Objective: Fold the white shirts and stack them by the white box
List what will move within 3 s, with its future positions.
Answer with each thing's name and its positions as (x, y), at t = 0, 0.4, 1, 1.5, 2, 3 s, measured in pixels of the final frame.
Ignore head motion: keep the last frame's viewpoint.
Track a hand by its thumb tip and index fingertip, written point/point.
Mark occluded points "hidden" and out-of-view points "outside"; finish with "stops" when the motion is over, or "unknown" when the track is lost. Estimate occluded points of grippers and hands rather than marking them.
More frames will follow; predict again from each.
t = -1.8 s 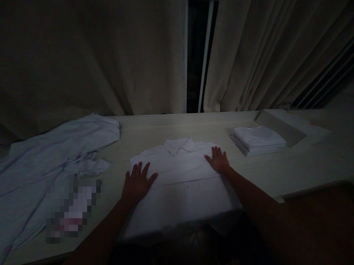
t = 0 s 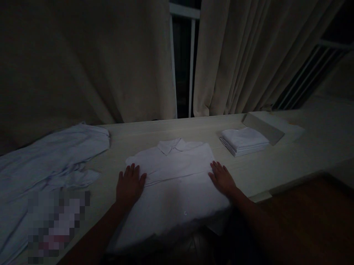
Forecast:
left hand: (146, 176)/(139, 167) (126, 212)/(117, 199) (120, 213)/(124, 195) (122, 212)/(127, 199) (121, 212)/(125, 199) (128, 210)/(126, 196)
right hand: (211, 174)/(212, 165) (216, 171)/(216, 160) (224, 169)/(223, 161) (219, 169)/(221, 164) (221, 166)/(222, 167) (216, 169)/(214, 165)

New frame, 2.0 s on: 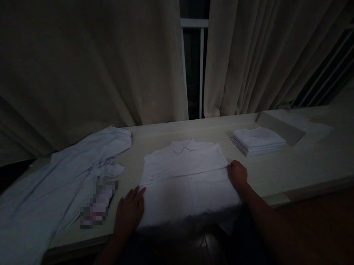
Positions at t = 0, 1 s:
right hand: (231, 165)/(232, 166) (226, 168)/(224, 164)

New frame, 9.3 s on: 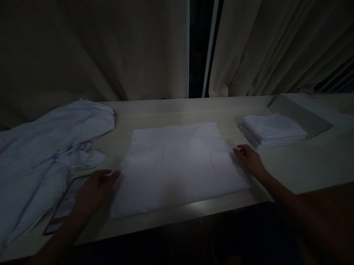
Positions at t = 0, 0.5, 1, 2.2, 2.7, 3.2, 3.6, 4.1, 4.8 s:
white collared shirt: (177, 168) (179, 168) (180, 170) (181, 173) stops
left hand: (120, 171)/(111, 172) (119, 202)/(114, 207) unknown
right hand: (234, 149)/(237, 147) (245, 176)/(245, 179) (245, 178)/(245, 174) (175, 212)/(174, 191) (234, 192)/(234, 175) (241, 182)/(239, 169) (210, 177)/(211, 162) (186, 158)/(190, 147) unknown

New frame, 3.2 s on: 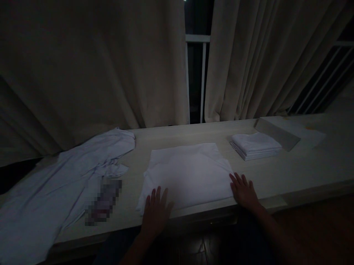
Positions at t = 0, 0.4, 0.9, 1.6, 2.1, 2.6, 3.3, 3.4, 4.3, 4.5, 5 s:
white collared shirt: (186, 175) (186, 175) (186, 175) (186, 176) (183, 176) (183, 175) (180, 176) (182, 176) (178, 178) (180, 179) (185, 178)
left hand: (171, 204)/(168, 190) (173, 203)/(169, 189) (172, 203)/(168, 189) (149, 210)/(142, 202) (142, 210)/(138, 204) (142, 212)/(140, 204) (139, 212)/(137, 204) unknown
right hand: (233, 185)/(231, 175) (207, 179)/(208, 168) (189, 167)/(192, 159) unknown

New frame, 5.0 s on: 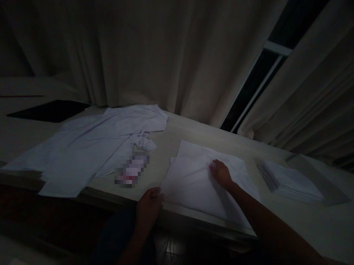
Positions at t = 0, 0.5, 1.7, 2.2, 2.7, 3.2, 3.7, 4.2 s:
white collared shirt: (211, 181) (203, 180) (200, 180) (200, 182) (199, 181) (198, 181) (196, 180) (203, 180)
left hand: (164, 192)/(160, 190) (164, 192)/(162, 195) (154, 193)/(156, 193) (154, 192)/(155, 192) (149, 192)/(152, 187) (150, 189)/(148, 188) (145, 192)/(146, 190) (151, 184)/(147, 188)
right hand: (211, 167)/(213, 161) (185, 144)/(181, 139) (183, 136)/(182, 137) (185, 135)/(184, 134) (186, 133)/(185, 132) (185, 132)/(184, 132) (186, 134)/(183, 129) (236, 187)/(235, 177)

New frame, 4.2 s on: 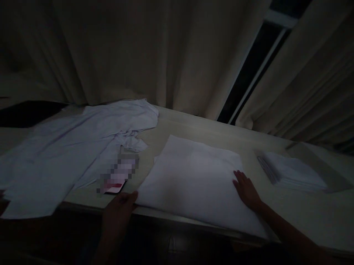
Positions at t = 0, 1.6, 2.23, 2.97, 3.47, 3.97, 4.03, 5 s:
white collared shirt: (200, 180) (209, 177) (210, 178) (201, 177) (202, 178) (209, 178) stops
left hand: (139, 192)/(136, 196) (181, 197)/(181, 187) (270, 232)/(275, 223) (271, 234)/(276, 221) (270, 235)/(277, 221) (215, 190)/(213, 176) (196, 186)/(194, 170) (205, 174)/(203, 163)
right hand: (236, 183)/(235, 173) (279, 228)/(275, 223) (278, 204)/(272, 201) (240, 153)/(241, 154) (245, 149)/(247, 149) (247, 196)/(247, 184) (247, 206)/(248, 192) (245, 203)/(246, 190)

